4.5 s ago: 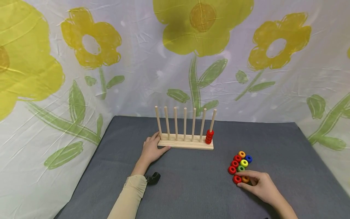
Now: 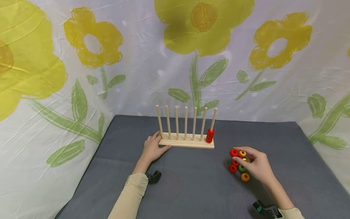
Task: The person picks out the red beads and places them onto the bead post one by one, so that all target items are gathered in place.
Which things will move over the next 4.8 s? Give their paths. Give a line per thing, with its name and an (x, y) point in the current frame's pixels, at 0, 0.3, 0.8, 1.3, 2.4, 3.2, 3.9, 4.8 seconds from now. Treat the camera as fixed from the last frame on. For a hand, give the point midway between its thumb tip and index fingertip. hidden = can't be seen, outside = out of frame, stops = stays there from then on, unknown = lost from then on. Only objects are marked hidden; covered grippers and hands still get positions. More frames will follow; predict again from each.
red wooden bead: (234, 153) (234, 151) (232, 148) (230, 147) (227, 141) (224, 137) (223, 133) (222, 129)
right hand: (228, 154) (228, 152) (227, 149) (224, 147) (221, 142) (218, 137) (217, 134) (217, 129)

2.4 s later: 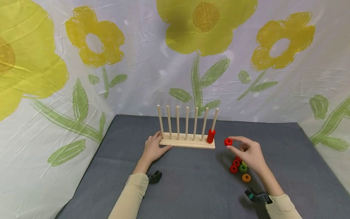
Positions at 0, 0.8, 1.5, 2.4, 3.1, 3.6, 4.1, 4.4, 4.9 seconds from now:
red wooden bead: (229, 142) (225, 137) (224, 134) (223, 130) (223, 127) (224, 126) (224, 124) (224, 124) (223, 121)
right hand: (222, 143) (219, 138) (218, 134) (218, 130) (217, 128) (218, 127) (218, 125) (218, 124) (217, 122)

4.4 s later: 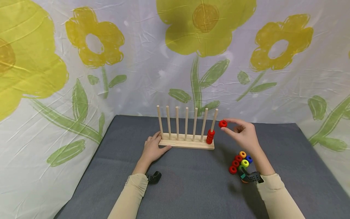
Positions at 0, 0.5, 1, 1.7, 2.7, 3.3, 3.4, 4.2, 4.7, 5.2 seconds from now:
red wooden bead: (223, 124) (222, 122) (220, 120) (219, 116) (219, 109) (217, 108) (217, 108) (212, 129) stops
right hand: (217, 125) (216, 123) (214, 121) (214, 118) (214, 110) (213, 109) (212, 109) (211, 114) (213, 117) (218, 123)

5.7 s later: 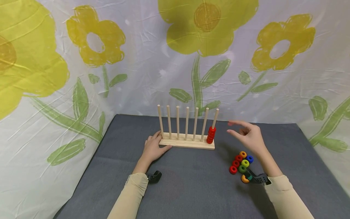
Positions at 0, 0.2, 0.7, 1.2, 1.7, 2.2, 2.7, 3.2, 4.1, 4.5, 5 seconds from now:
right hand: (223, 127) (225, 129) (231, 134) (235, 141) (237, 147) (235, 155) (235, 156) (233, 157) (231, 161) (232, 160) (233, 156)

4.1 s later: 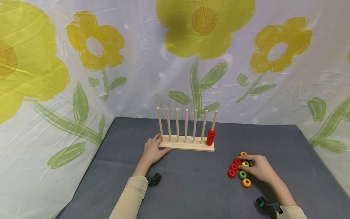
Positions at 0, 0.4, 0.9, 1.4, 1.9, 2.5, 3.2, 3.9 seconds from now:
red wooden bead: (238, 162) (238, 161) (239, 158) (239, 154) (237, 150) (236, 145) (234, 141) (232, 139)
right hand: (231, 162) (232, 162) (233, 158) (233, 154) (231, 151) (230, 145) (228, 142) (226, 139)

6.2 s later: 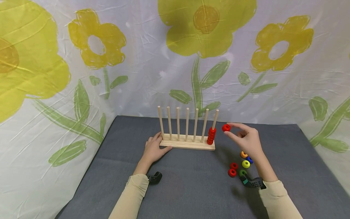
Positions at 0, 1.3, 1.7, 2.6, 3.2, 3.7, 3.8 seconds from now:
red wooden bead: (226, 128) (224, 123) (223, 120) (221, 116) (220, 112) (220, 109) (220, 109)
right hand: (221, 128) (219, 123) (218, 121) (216, 117) (215, 113) (216, 110) (216, 110)

